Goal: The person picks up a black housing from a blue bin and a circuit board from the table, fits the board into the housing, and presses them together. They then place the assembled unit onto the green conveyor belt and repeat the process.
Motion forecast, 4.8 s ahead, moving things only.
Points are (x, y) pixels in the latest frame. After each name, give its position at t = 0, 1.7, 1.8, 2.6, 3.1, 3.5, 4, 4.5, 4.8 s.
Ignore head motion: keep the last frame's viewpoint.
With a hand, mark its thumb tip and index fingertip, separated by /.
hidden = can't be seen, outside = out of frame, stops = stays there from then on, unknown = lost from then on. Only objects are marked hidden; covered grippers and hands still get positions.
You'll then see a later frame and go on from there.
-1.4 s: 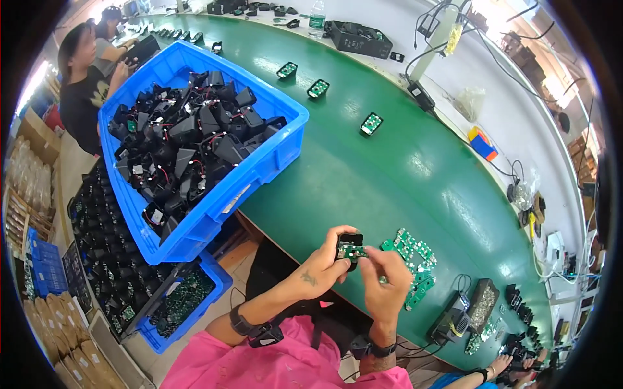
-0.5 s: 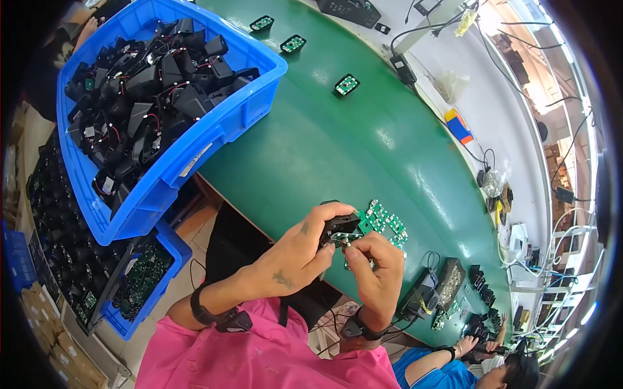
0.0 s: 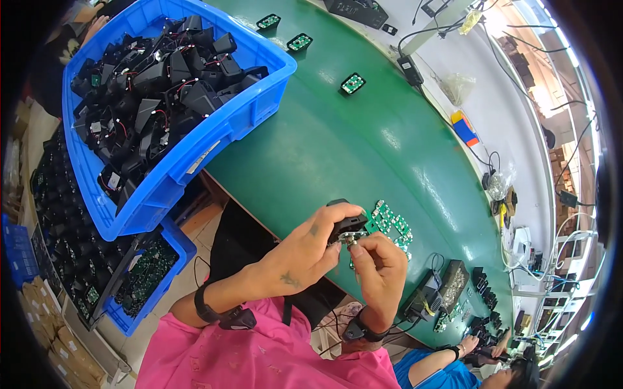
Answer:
black plastic housing: (348, 224) (344, 225) (343, 224) (315, 223) (323, 233) (315, 232) (320, 221) (323, 230) (317, 227)
green circuit board: (352, 235) (352, 242) (350, 240) (324, 231) (323, 245) (315, 245) (321, 229) (322, 231) (316, 226)
left hand: (336, 250)/(355, 209) (325, 256)/(352, 223) (326, 254)/(352, 222) (314, 238)/(327, 198) (319, 239)/(336, 212) (313, 234)/(327, 209) (300, 229)/(310, 199) (299, 237)/(311, 206) (299, 231)/(304, 208)
right hand: (352, 252)/(355, 252) (347, 251)/(348, 252) (347, 250)/(347, 251) (338, 236)/(328, 243) (333, 231)/(332, 249) (324, 243)/(321, 251) (320, 234)/(325, 249) (321, 233)/(324, 248) (314, 231)/(319, 248)

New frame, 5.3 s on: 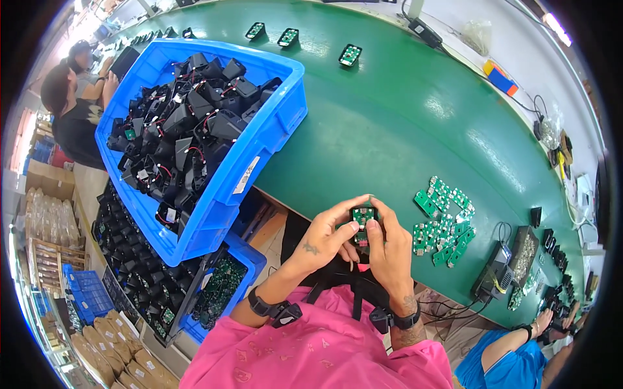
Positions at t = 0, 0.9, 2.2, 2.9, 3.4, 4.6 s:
black plastic housing: (364, 224) (348, 183) (376, 74) (366, 63) stops
green circuit board: (363, 223) (347, 183) (375, 73) (366, 62) stops
black plastic housing: hidden hidden hidden hidden (224, 100) (352, 244)
left hand: (354, 225)/(362, 200) (345, 188)/(354, 174) (369, 70)/(370, 75) (246, 144)/(257, 109) (227, 134)/(237, 92) (345, 233)/(355, 235)
right hand: (370, 222)/(374, 204) (366, 192)/(364, 169) (332, 235)/(335, 224) (342, 228)/(342, 220) (342, 226)/(342, 217) (369, 237)/(376, 211)

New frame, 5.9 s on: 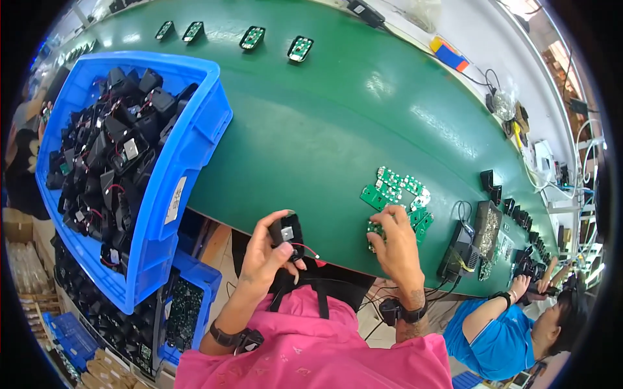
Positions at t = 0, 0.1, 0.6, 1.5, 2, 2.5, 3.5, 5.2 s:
black plastic housing: (287, 236) (291, 239) (307, 227) (321, 225) (318, 219) (323, 221) (312, 234) (311, 237)
green circuit board: (375, 233) (379, 232) (345, 251) (325, 232) (315, 227) (322, 228) (315, 244) (312, 247)
left hand: (285, 240)/(285, 214) (293, 245)/(290, 215) (302, 228)/(305, 208) (322, 241)/(319, 203) (317, 238)/(317, 197) (323, 242)/(325, 200) (310, 256)/(307, 208) (302, 260)/(313, 218)
right hand: (375, 235)/(378, 218) (377, 233)/(384, 218) (356, 247)/(363, 233) (334, 233)/(339, 222) (326, 234)/(325, 227) (334, 243)/(329, 230) (327, 251)/(321, 243) (321, 256)/(322, 254)

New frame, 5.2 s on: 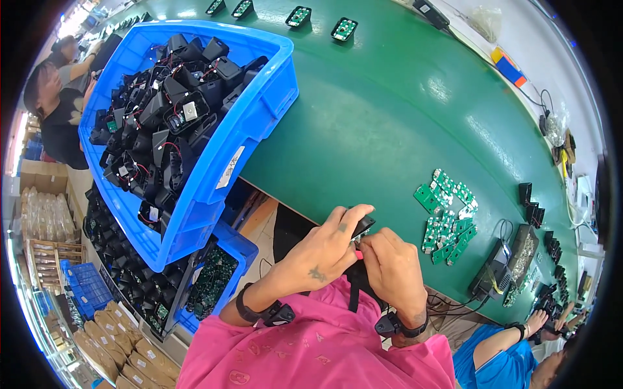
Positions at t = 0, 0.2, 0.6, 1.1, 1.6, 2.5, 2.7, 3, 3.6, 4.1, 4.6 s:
black plastic housing: (360, 227) (363, 218) (365, 225) (344, 208) (338, 223) (353, 238) (351, 229) (355, 234) (365, 232) (352, 224) (355, 222)
green circuit board: (359, 236) (361, 227) (353, 225) (343, 221) (340, 235) (356, 253) (354, 239) (353, 243) (364, 234) (352, 224) (356, 220)
left hand: (347, 248)/(365, 208) (350, 243)/(364, 202) (366, 246)/(365, 205) (340, 236)/(340, 179) (347, 241)/(348, 200) (359, 238)/(372, 209) (356, 230)/(367, 200) (358, 227)/(371, 198) (358, 230)/(371, 196) (341, 229)/(347, 202) (344, 225)/(348, 203)
right hand: (367, 247)/(367, 245) (366, 241)/(366, 239) (373, 239)/(373, 242) (351, 235)/(352, 231) (367, 231)/(365, 233) (372, 236)/(374, 244) (366, 234)/(366, 245) (362, 240)/(362, 246) (375, 232)/(376, 239) (362, 228)/(368, 232) (360, 219)/(363, 197)

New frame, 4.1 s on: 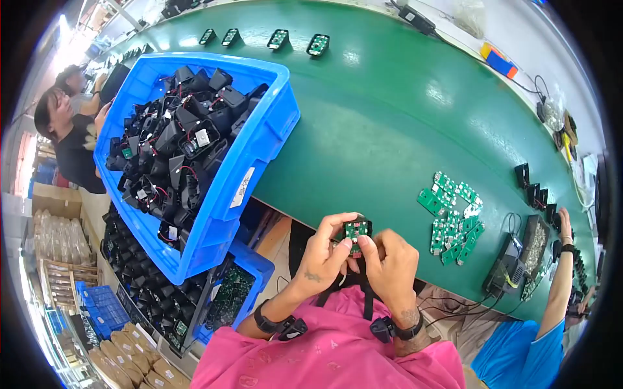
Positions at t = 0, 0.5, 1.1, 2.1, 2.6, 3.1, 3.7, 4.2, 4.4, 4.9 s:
black plastic housing: (357, 235) (360, 232) (331, 194) (350, 58) stops
green circuit board: (356, 234) (360, 231) hidden (350, 57) stops
black plastic housing: hidden hidden hidden hidden hidden (190, 187) (184, 207) (363, 263) (359, 277) (353, 252)
green circuit board: (431, 202) (431, 202) (431, 202) (431, 202) (433, 202) (428, 200) (409, 223) (385, 254) (371, 265) (362, 290)
left hand: (349, 241)/(353, 215) (352, 238)/(354, 216) (319, 187)/(338, 193) (354, 72)/(340, 50) (228, 233)/(217, 217) (210, 206)/(192, 166) (219, 224)/(191, 187) (365, 289)/(369, 236) (364, 292)/(370, 231) (361, 274)/(356, 233)
right hand: (368, 238)/(375, 242) (366, 230)/(367, 210) (359, 235)/(362, 223) (345, 244)/(347, 241) (439, 212)/(447, 202) (432, 210)/(440, 194) (409, 227)/(409, 220) (386, 257)/(382, 248) (376, 269)/(369, 256) (370, 290)/(361, 280)

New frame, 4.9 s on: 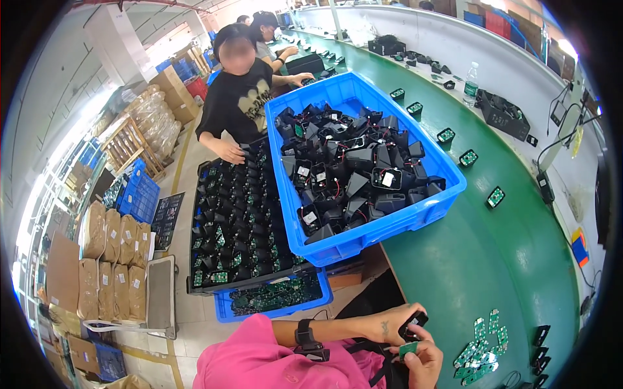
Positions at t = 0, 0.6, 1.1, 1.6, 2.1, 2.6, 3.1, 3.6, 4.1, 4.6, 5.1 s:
black plastic housing: (414, 326) (415, 330) (412, 319) (412, 329) (414, 318) (402, 326) (422, 328) (431, 327) (426, 325) (431, 322) (431, 328)
green circuit board: (409, 350) (438, 338) (441, 324) (444, 324) (430, 318) (418, 345) (450, 345) (436, 338) (430, 329) (433, 326) (432, 333)
left hand: (406, 344)/(425, 315) (406, 348)/(425, 318) (408, 336)/(423, 307) (406, 340)/(428, 314) (402, 315)/(426, 310) (390, 313)/(411, 330) (418, 348)/(432, 318) (421, 346)/(439, 317) (419, 335)/(436, 316) (423, 333)/(439, 311) (419, 337)/(443, 315)
right hand: (413, 354)/(412, 344) (440, 339)/(437, 336) (434, 336)/(442, 322) (436, 336)/(439, 331) (417, 336)/(426, 325) (411, 349)/(424, 330) (457, 339)/(446, 342) (446, 335)/(436, 338) (443, 336)/(445, 331) (435, 335)/(432, 334) (428, 344)/(428, 345)

